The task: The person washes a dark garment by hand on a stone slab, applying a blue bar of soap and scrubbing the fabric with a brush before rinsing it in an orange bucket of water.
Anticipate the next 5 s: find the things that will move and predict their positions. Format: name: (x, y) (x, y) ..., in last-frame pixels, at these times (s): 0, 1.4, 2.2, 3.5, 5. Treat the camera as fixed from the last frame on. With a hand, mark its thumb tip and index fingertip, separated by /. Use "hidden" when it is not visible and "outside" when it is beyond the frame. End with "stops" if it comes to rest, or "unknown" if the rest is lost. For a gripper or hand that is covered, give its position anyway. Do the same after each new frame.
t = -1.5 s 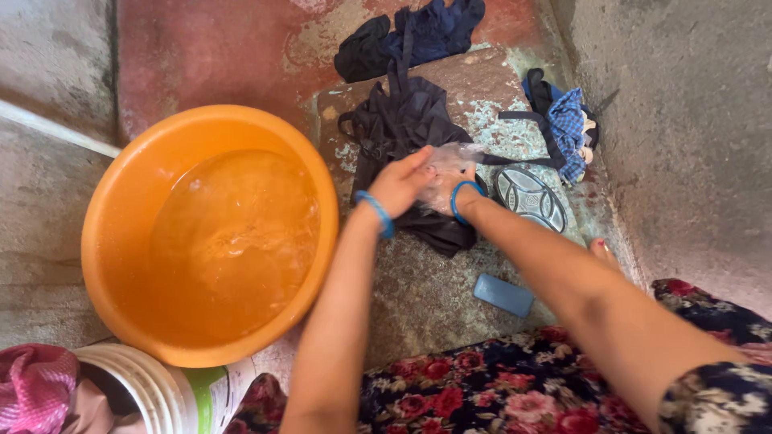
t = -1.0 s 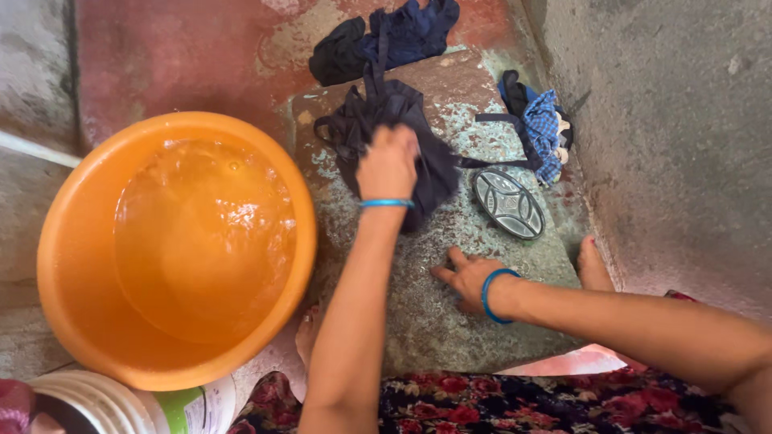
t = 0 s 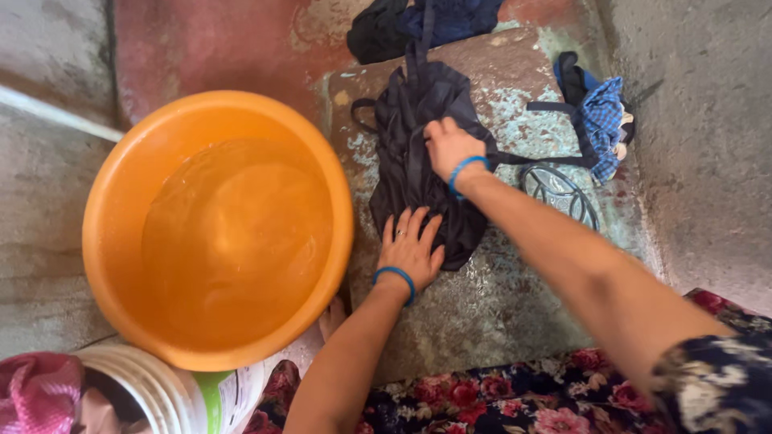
dark garment with straps: (425, 163) (431, 182) (430, 164) (430, 126) (432, 194)
oval scrub brush: (560, 199) (433, 138) (450, 183) (527, 163) (431, 109)
left hand: (440, 249)/(437, 217) (440, 287)/(451, 259) (448, 289)/(457, 257) (219, 182)/(226, 191) (454, 289)/(450, 251)
right hand: (432, 141)/(432, 132) (425, 165)/(394, 143) (433, 201)/(407, 182) (495, 167)/(505, 131) (411, 140)/(390, 119)

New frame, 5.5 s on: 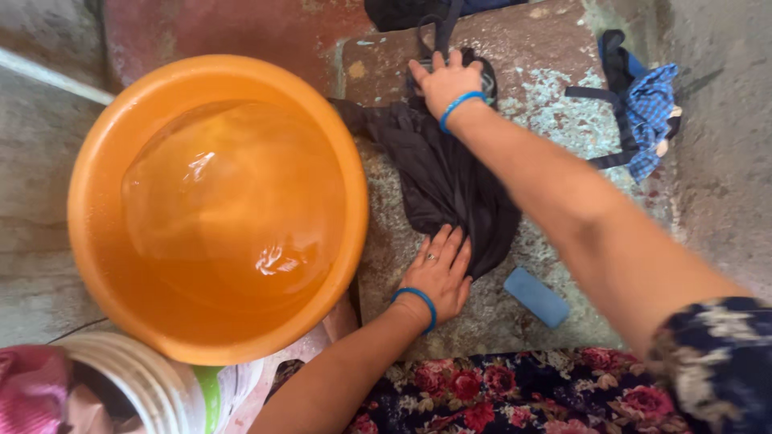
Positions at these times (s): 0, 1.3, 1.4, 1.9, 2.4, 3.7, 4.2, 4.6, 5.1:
dark garment with straps: (449, 175) (457, 187) (449, 180) (459, 174) (459, 166) (473, 182) (473, 182) (455, 204) (454, 225)
oval scrub brush: (458, 80) (442, 141) (464, 105) (489, 91) (479, 91) (612, 222) stops
left hand: (467, 281)/(466, 240) (471, 261)/(473, 231) (470, 259)/(471, 229) (464, 262)/(466, 228) (473, 207)/(455, 193) (435, 105)/(433, 113) (454, 150)/(428, 107) (455, 178)/(449, 167) (454, 186)/(445, 177)
right hand: (422, 101)/(400, 71) (425, 159)/(406, 135) (423, 117)/(414, 87) (451, 112)/(442, 83) (453, 105)/(447, 65) (547, 286)/(531, 263) (524, 237)/(532, 183) (459, 172)/(459, 174) (457, 163)/(457, 162)

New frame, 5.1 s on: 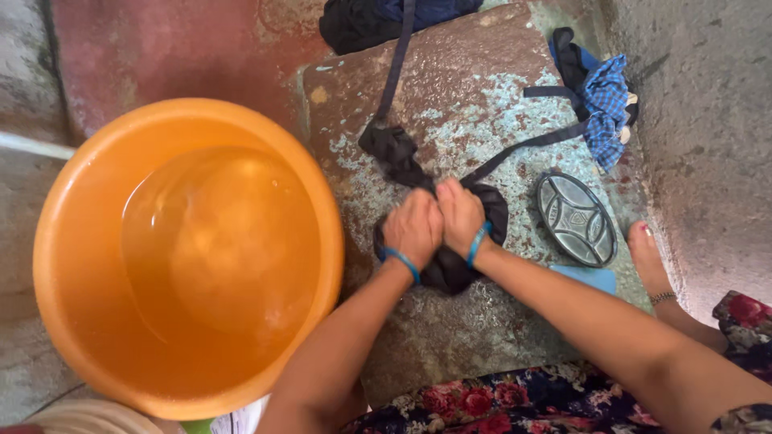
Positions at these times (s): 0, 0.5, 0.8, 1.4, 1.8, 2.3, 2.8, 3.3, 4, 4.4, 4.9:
dark garment with straps: (437, 235) (436, 233) (440, 221) (433, 210) (429, 212) (430, 224) (436, 230) (446, 198) (423, 146) (434, 181) (438, 159)
left hand: (432, 195)/(423, 188) (439, 209)/(434, 195) (436, 193)/(426, 179) (442, 203)/(429, 200) (427, 169)/(411, 171) (430, 198)/(424, 197) (438, 174)/(428, 174) (438, 167)/(444, 133) (181, 180)/(189, 186) (298, 94)/(318, 95) (272, 95)/(317, 108)
right hand: (432, 173)/(432, 171) (435, 184)/(433, 176) (438, 173)/(435, 165) (440, 177)/(434, 182) (431, 171)/(428, 168) (435, 180)/(434, 196) (439, 160)/(434, 172) (470, 151)/(466, 130) (420, 223)/(407, 172) (386, 143)/(394, 144) (406, 178)/(410, 159)

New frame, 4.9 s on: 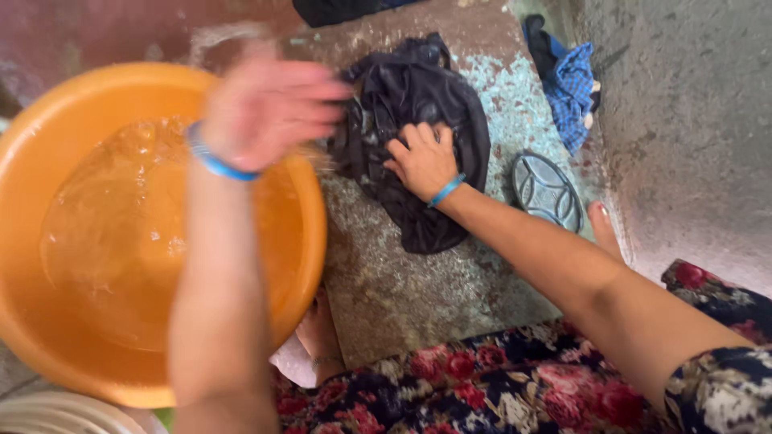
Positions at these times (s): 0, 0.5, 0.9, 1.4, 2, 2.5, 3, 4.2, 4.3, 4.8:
dark garment with straps: (416, 139) (405, 169) (412, 190) (419, 208) (414, 197) (421, 186) (424, 203) (421, 188) (403, 162) (400, 183)
left hand: (246, 64)/(294, 81) (372, 55)/(336, 32) (423, 139)/(414, 134) (420, 175)/(413, 167) (401, 160)/(383, 142) (421, 153)/(399, 131) (413, 165)/(406, 159) (420, 207)/(412, 197) (400, 179)/(396, 175) (382, 134)/(384, 140)
right hand: (382, 160)/(387, 140) (389, 144)/(387, 113) (423, 137)/(425, 138) (425, 150)/(413, 142) (404, 144)/(403, 129) (424, 120)/(417, 112) (416, 155)/(417, 158) (420, 203)/(420, 191) (408, 181)/(410, 177) (391, 136)/(391, 148)

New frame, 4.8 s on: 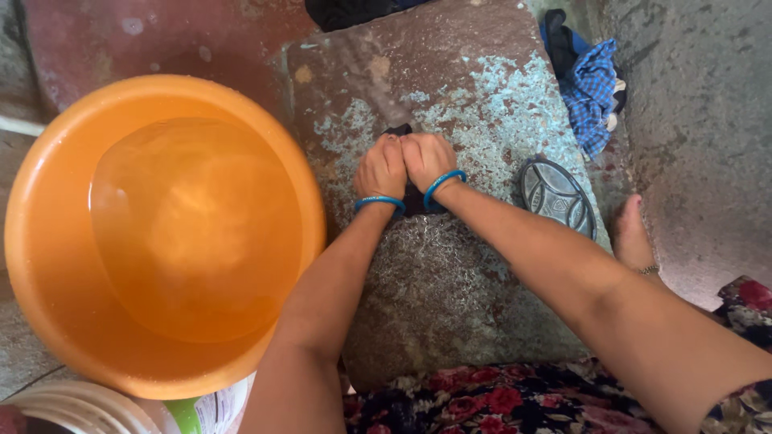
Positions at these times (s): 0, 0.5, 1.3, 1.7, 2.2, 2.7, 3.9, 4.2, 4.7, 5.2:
dark garment with straps: (410, 187) (409, 182) (431, 136) (430, 147) (440, 131) (412, 157) (419, 93) (406, 119) (420, 108) (419, 28)
left hand: (393, 137)/(395, 142) (398, 124)/(389, 127) (230, 77)/(231, 66) (255, 99)/(285, 119) (156, 130)/(174, 135) (288, 106)/(303, 99) (288, 44)/(266, 14) (172, 128)/(189, 127) (399, 135)/(396, 128) (280, 10)/outside
right hand: (402, 139)/(402, 150) (392, 121)/(392, 130) (441, 238)/(441, 229) (435, 97)/(439, 77) (514, 84)/(515, 48) (418, 231)/(415, 222) (472, 6)/outside (461, 113)/(463, 87) (445, 137)/(452, 110) outside

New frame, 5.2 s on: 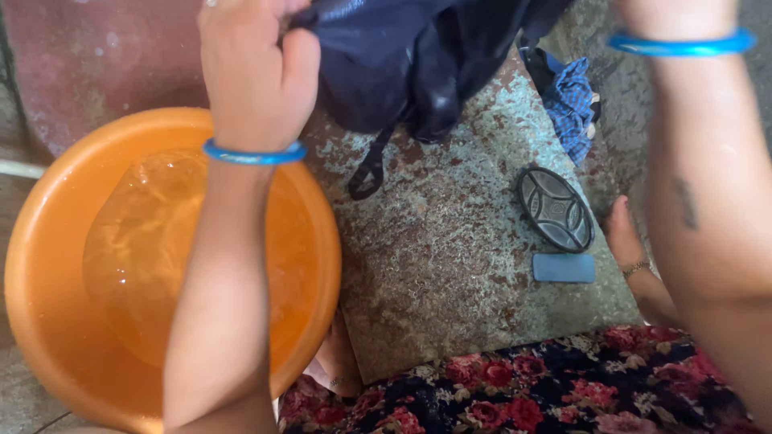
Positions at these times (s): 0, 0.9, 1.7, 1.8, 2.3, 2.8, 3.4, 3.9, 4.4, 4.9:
dark garment with straps: (416, 54) (407, 181) (415, 171) (415, 169) (424, 97) (408, 149) (413, 143) (409, 151) (399, 160) (391, 142)
left hand: (293, 42)/(300, 22) (399, 154)/(397, 155) (365, 155)/(368, 153) (362, 145)/(360, 147) (385, 134)/(368, 133) (393, 207)/(393, 200) (375, 186)/(382, 156) (377, 210)/(368, 187) (207, 170)/(232, 178) (396, 219)/(379, 94)
right hand: (564, 3)/outside (414, 126)/(402, 101) (443, 195)/(439, 169) (455, 197)/(453, 171) (492, 117)/(504, 108) (459, 193)/(460, 198) (459, 211)/(452, 159) (461, 211)/(467, 194) (396, 226)/(411, 195) (437, 170)/(415, 144)

